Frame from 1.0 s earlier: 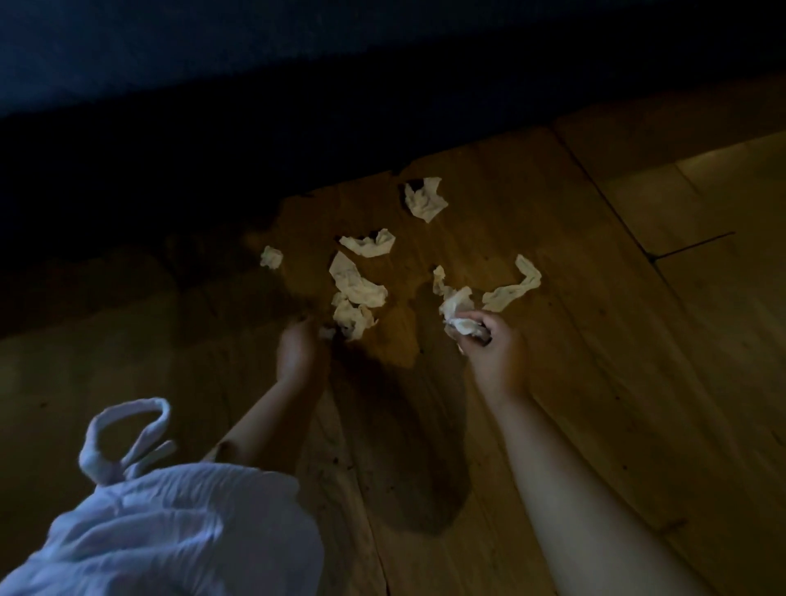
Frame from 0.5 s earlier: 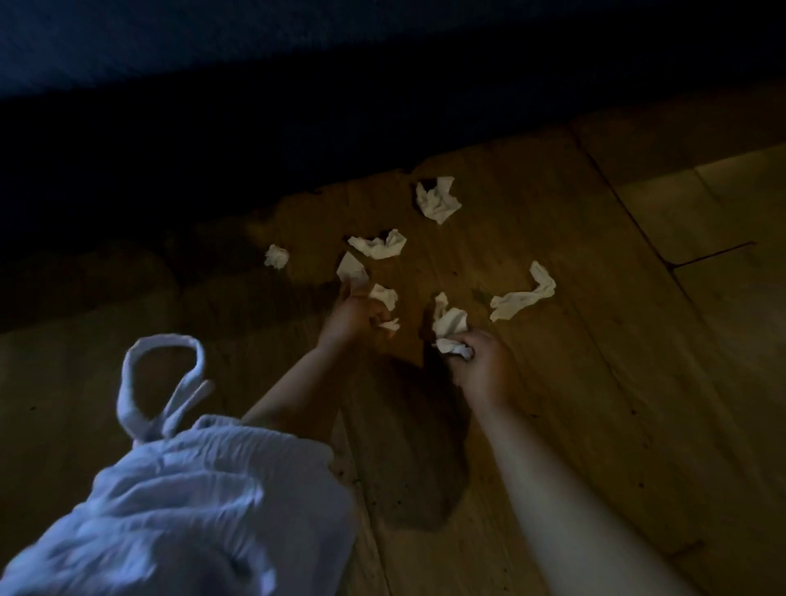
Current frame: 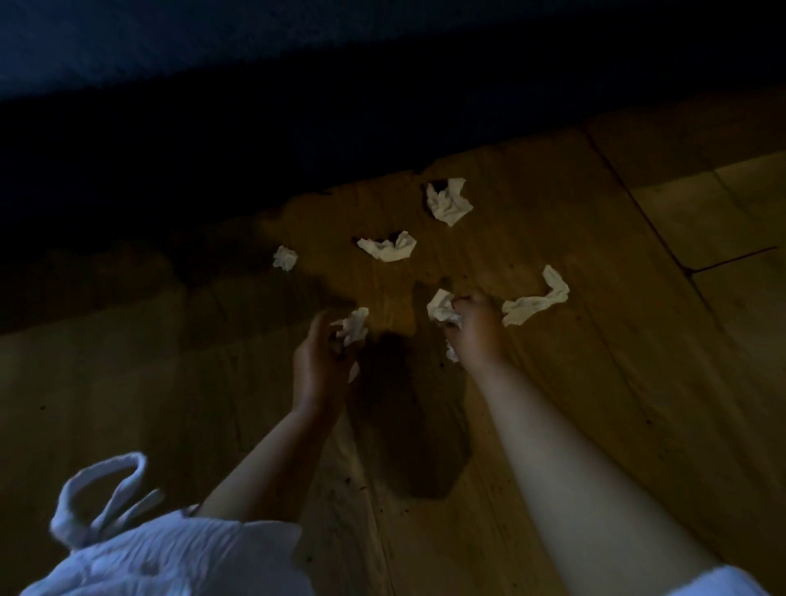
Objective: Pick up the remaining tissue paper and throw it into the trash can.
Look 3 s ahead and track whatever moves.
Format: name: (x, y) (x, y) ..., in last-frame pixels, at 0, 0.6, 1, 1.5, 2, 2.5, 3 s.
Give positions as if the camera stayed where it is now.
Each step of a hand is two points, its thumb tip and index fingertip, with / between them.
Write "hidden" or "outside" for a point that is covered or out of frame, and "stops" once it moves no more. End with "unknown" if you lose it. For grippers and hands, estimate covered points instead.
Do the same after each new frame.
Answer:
crumpled white tissue wad: (443, 311) (409, 264) (381, 271) (431, 204) (415, 337) (297, 451) hidden
large crumpled tissue: (352, 328) (299, 311) (290, 268) (311, 290) (328, 331) (133, 493) hidden
curved crumpled tissue: (388, 248) (388, 248) (419, 252) hidden hidden hidden hidden
left hand: (351, 339)/(346, 314) (302, 323)/(293, 302) (298, 268)/(275, 238) (294, 300)/(290, 287) (311, 334)/(308, 334) (116, 558)/(130, 498) unknown
right hand: (448, 314)/(451, 299) (403, 283)/(411, 255) (385, 283)/(386, 250) (422, 217)/(446, 206) (404, 355)/(415, 351) (234, 486)/(285, 449) unknown

